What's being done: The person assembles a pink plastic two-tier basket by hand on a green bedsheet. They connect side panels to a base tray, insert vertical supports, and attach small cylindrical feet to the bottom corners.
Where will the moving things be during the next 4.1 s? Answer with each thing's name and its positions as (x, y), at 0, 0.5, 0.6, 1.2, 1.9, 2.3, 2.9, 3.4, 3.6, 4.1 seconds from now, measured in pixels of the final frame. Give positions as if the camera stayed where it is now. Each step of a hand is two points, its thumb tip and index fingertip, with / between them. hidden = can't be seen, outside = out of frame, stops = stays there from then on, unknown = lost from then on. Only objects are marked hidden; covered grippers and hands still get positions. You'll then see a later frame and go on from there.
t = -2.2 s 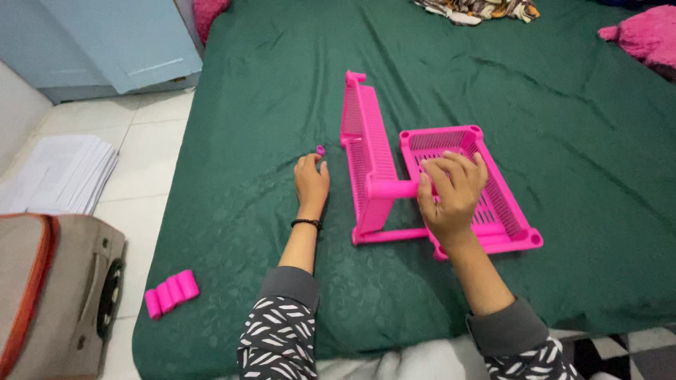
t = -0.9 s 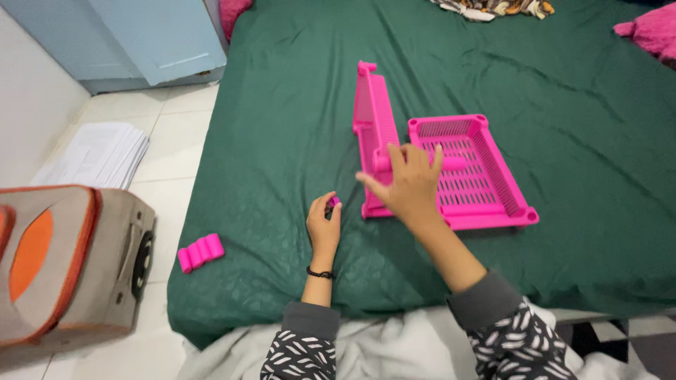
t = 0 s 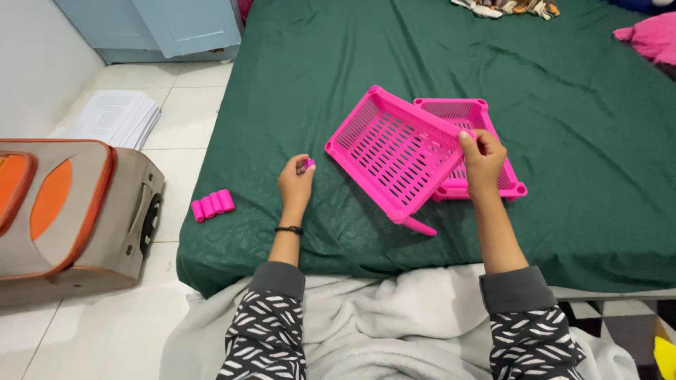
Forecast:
small pink cap: (309, 163) (315, 146) (315, 144) (323, 139) (327, 138) stops
left hand: (313, 165)/(307, 155) (318, 148)/(313, 139) (319, 144)/(314, 139) (325, 139)/(320, 138) (328, 139)/(324, 138) stops

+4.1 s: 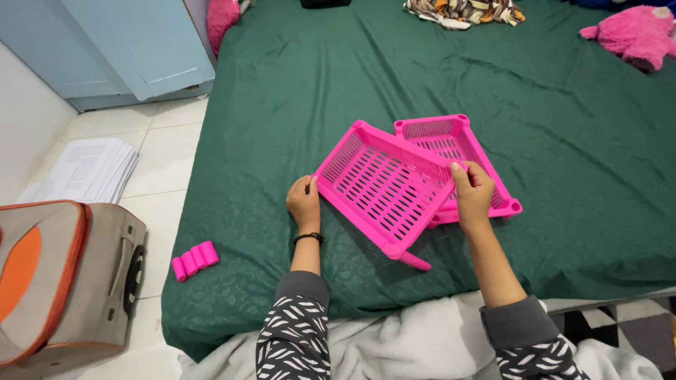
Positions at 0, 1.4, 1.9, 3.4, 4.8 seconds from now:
pink slotted basket tray: (384, 188) (390, 169) (371, 169) (353, 140) (354, 132)
pink support tube: hidden (471, 201) (426, 201) (374, 222) hidden
left hand: (314, 178)/(309, 178) (328, 213)/(332, 206) (337, 213)/(340, 205) (349, 221)/(346, 203) (361, 196)/(364, 176)
right hand: (455, 166)/(452, 170) (397, 178)/(422, 166) (385, 205)/(392, 183) (384, 225)/(374, 217) (387, 168)/(381, 144)

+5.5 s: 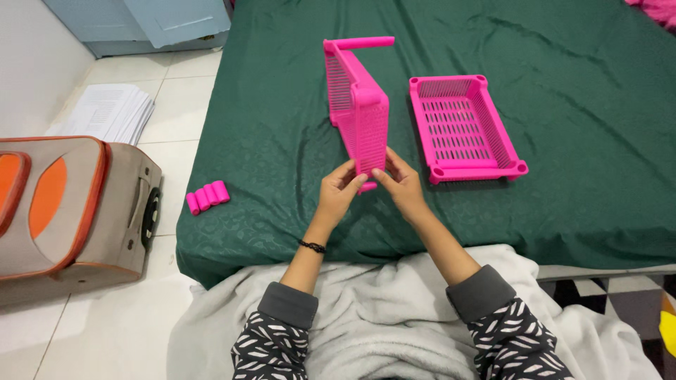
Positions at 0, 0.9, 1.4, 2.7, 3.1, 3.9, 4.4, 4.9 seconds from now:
pink slotted basket tray: (358, 111) (348, 111) (349, 105) (347, 105) (350, 104) (341, 122) stops
pink support tube: (465, 164) (465, 164) (452, 164) (451, 164) (464, 140) (379, 169) (369, 173) (364, 176)
pink support tube: hidden (374, 94) (377, 92) (378, 91) (379, 93) (380, 114) (374, 120) (373, 120)
left hand: (363, 178)/(364, 160) (350, 180)/(349, 169) (348, 177)/(351, 167) (348, 177)/(349, 164) (351, 179)/(355, 171) (317, 188)/(323, 183) (309, 177)/(308, 163) (323, 167)/(314, 149)
right hand: (374, 172)/(380, 145) (414, 171)/(417, 150) (469, 155)/(468, 146) (454, 173)/(453, 162) (463, 151)/(464, 136) (386, 179)/(380, 164) (380, 183)/(372, 166) (372, 183)/(365, 168)

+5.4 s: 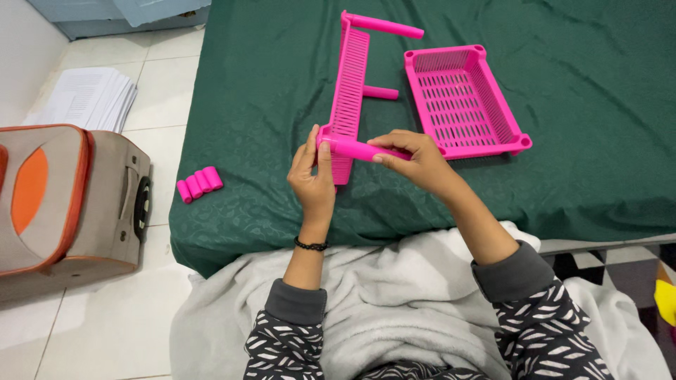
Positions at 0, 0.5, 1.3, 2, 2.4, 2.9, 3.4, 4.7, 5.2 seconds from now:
pink slotted basket tray: (345, 100) (345, 100) (347, 98) (339, 97) (348, 95) (354, 88) (356, 71) (346, 67) (345, 69)
pink support tube: (372, 152) (370, 151) (369, 151) (359, 147) (372, 142) (399, 138) (404, 108) (390, 102) (393, 90)
pink support tube: hidden hidden hidden hidden hidden hidden hidden (465, 143) (452, 119)
pink support tube: (380, 93) (380, 92) (381, 91) (374, 87) (381, 87) (390, 79) (383, 58) (378, 51) (377, 53)
left hand: (326, 144)/(317, 126) (325, 146)/(316, 126) (329, 148)/(319, 129) (321, 152)/(308, 131) (330, 166)/(326, 158) (339, 170)/(332, 163) (354, 148)/(347, 143) (344, 147)/(341, 138) (340, 148)/(338, 137)
right hand: (376, 161)/(369, 144) (370, 159)/(365, 141) (366, 159)/(363, 142) (354, 155)/(356, 138) (369, 151)/(378, 129) (412, 144)/(421, 123) (479, 124)/(483, 115) (464, 153)/(469, 141) (460, 136)/(459, 114)

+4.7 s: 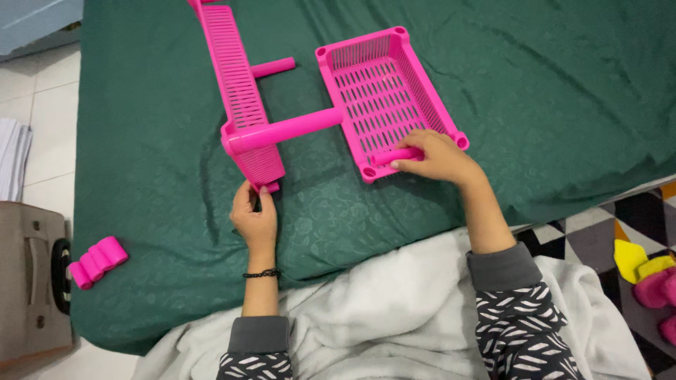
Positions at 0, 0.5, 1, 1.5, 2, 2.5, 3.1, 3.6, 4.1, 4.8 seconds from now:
pink slotted basket tray: (240, 95) (239, 97) (239, 92) (244, 99) (238, 99) (240, 99) (238, 98) (242, 100) (226, 106) (232, 101)
pink support tube: (304, 125) (304, 111) (302, 105) (308, 109) (304, 107) (306, 109) (304, 108) (309, 115) (280, 120) (294, 122)
pink support tube: (397, 156) (372, 142) (297, 181) (299, 176) (293, 181) (294, 180) (290, 179) (290, 182) (299, 184) (296, 184)
left hand: (262, 187)/(256, 178) (259, 189)/(253, 177) (252, 186)/(245, 171) (252, 186)/(248, 173) (251, 188)/(246, 176) (251, 188)/(246, 177) (252, 187)/(247, 175) (251, 188)/(245, 177) (273, 183)/(240, 178) (268, 184)/(239, 177)
right hand: (397, 169)/(402, 152) (384, 159)/(377, 135) (314, 187)/(300, 174) (313, 185)/(296, 172) (311, 187)/(294, 173) (311, 187)/(292, 174) (308, 183)/(289, 172) (295, 191)/(298, 169) (314, 180)/(319, 178) (308, 186)/(315, 179)

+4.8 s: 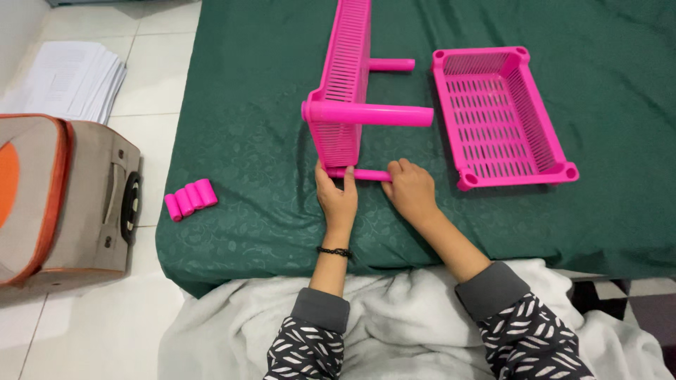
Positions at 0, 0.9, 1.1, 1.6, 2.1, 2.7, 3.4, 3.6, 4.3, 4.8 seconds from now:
pink slotted basket tray: (341, 82) (331, 87) (284, 77) (268, 80) (386, 62) (399, 63) (421, 70) (420, 71) (414, 79) (414, 79)
pink slotted base tray: (497, 117) (496, 126) (455, 129) (398, 139) (404, 161) stops
pink support tube: (393, 115) (393, 113) (357, 92) (376, 94) (475, 139) (475, 137) (484, 154) (481, 155) stops
pink support tube: (374, 175) (367, 181) (336, 174) (317, 185) hidden hidden hidden hidden (355, 157) (367, 161)
pink support tube: (391, 64) (365, 76) (323, 73) hidden hidden hidden hidden hidden hidden hidden
left hand: (351, 168)/(325, 155) (328, 171)/(318, 164) (293, 169)/(284, 163) (280, 171)/(267, 161) (356, 162)/(360, 144) (360, 139)/(367, 118) (377, 146)/(388, 130) (380, 139)/(391, 124) (350, 187)/(345, 172) (365, 194)/(352, 177)
right hand: (384, 180)/(394, 174) (492, 185)/(482, 174) (457, 189)/(445, 178) (401, 195)/(405, 174) (455, 156)/(487, 121) (465, 150)/(481, 117) (466, 160)/(485, 131) (464, 161)/(482, 132) (474, 174)/(492, 156) (369, 185)/(379, 169)

